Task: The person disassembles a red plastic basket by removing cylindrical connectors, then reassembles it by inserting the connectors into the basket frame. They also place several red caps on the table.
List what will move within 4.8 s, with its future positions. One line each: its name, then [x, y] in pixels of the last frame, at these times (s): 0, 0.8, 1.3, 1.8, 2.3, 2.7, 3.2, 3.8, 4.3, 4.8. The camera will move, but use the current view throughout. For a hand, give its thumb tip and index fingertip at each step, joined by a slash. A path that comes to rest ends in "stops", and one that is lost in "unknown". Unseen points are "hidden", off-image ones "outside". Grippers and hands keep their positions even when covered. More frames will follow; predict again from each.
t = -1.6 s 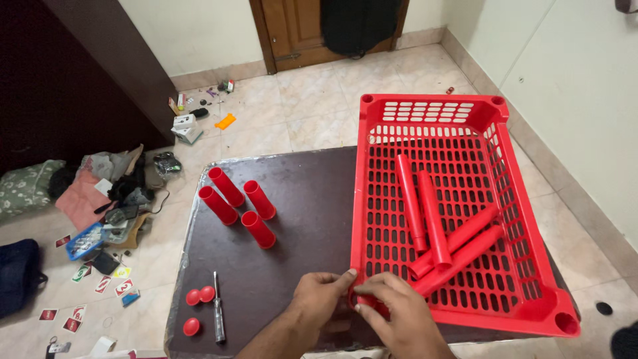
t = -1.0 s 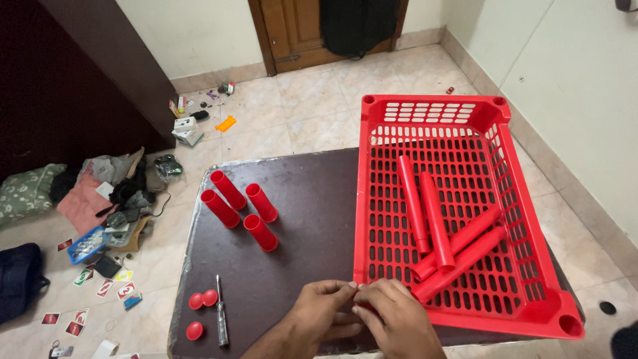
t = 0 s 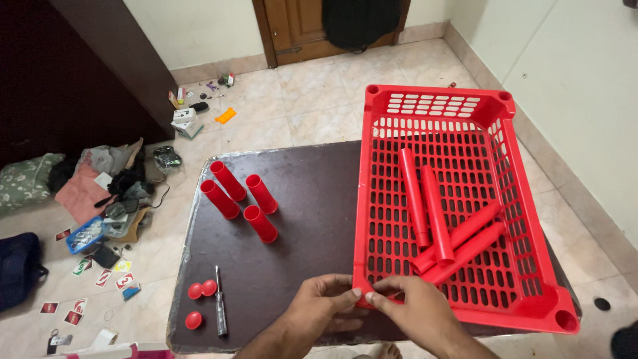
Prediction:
red plastic basket: [449, 207] [448, 212] [446, 203] [432, 200] [432, 200] [432, 200] [432, 200] [438, 207] [457, 203] [466, 201]
small round red cap: [362, 293] [362, 299] [334, 141] stops
small round red cap: [193, 320] [193, 320] [193, 320] [193, 320] [188, 329] [217, 285] hidden hidden [399, 274] [361, 272]
left hand: [359, 290]/[364, 284] [360, 296]/[367, 289] [293, 282]/[284, 274] [205, 329]/[178, 308] [202, 336]/[191, 318] [230, 296]/[218, 266] [361, 275]/[358, 224] [369, 298]/[370, 286] [350, 272]/[339, 250] [343, 282]/[348, 277]
right hand: [367, 297]/[378, 288] [368, 300]/[374, 291] [367, 290]/[386, 272] [249, 301]/[250, 291] [213, 314]/[214, 304] [227, 293]/[228, 264] [361, 247]/[376, 241] [430, 286]/[443, 282] [394, 281]/[397, 266] [363, 281]/[360, 261]

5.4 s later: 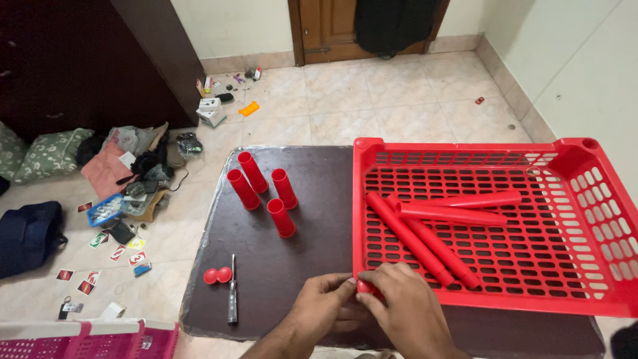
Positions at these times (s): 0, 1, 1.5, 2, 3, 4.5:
red plastic basket: [488, 224] [487, 223] [484, 224] [437, 217] [437, 217] [473, 220]
small round red cap: [364, 287] [363, 286] [360, 283] [427, 93] stops
small round red cap: [224, 274] [224, 274] [224, 274] [224, 274] [236, 280] [498, 299]
left hand: [351, 280]/[361, 281] [359, 283]/[368, 280] [357, 281]/[361, 280] [257, 274]/[251, 270] [196, 303]/[190, 292] [404, 300]/[411, 292]
right hand: [360, 297]/[363, 275] [369, 287]/[368, 276] [365, 284]/[369, 271] [277, 273]/[280, 262] [239, 290]/[237, 271] [493, 306]/[511, 290]

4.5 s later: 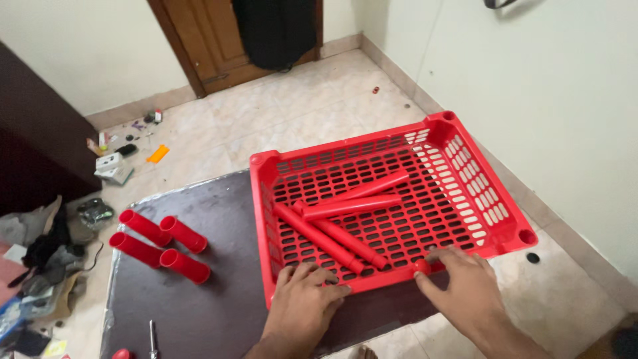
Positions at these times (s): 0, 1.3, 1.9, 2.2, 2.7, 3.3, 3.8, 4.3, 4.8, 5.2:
red plastic basket: [374, 207] [389, 224] [379, 200] [377, 204] [381, 207] [377, 203] [376, 210] [375, 204] stops
small round red cap: [422, 267] [397, 313] [311, 292] [286, 297] [285, 298] [278, 297] [260, 299] [194, 182] stops
small round red cap: [122, 355] [122, 355] [122, 355] [122, 355] [122, 355] [122, 355] [122, 355] [122, 355] outside [166, 302]
left hand: [340, 303]/[345, 292] [346, 320]/[348, 280] [305, 291]/[310, 286] [296, 289]/[307, 281] [301, 288]/[307, 288] [298, 290]/[308, 287] [287, 289]/[293, 286] [150, 357]/[116, 343] [149, 358]/[134, 351] [199, 305]/[183, 285]
right hand: [418, 276]/[429, 255] [399, 329]/[407, 303] [324, 299]/[331, 277] [309, 301]/[311, 275] [307, 301]/[315, 274] [308, 293]/[315, 276] [300, 293]/[307, 278] [276, 291]/[280, 263] [278, 292]/[286, 258] [303, 296]/[295, 266]

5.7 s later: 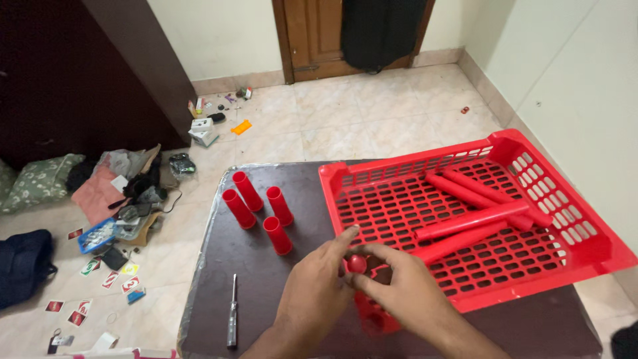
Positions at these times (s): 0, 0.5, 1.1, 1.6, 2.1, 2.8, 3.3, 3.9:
red plastic basket: [461, 224] [462, 222] [464, 220] [468, 225] [471, 224] stops
small round red cap: [356, 263] [395, 264] [376, 287] [359, 303] [357, 301] [354, 303] stops
left hand: [353, 281]/[353, 228] [368, 283]/[340, 233] [345, 290]/[351, 294] [341, 282]/[345, 285] [350, 297]/[347, 289] stops
right hand: [350, 277]/[352, 256] [382, 271]/[395, 257] [378, 293]/[375, 277] [362, 311]/[354, 285] [352, 312]/[357, 284] [356, 306]/[359, 287] stops

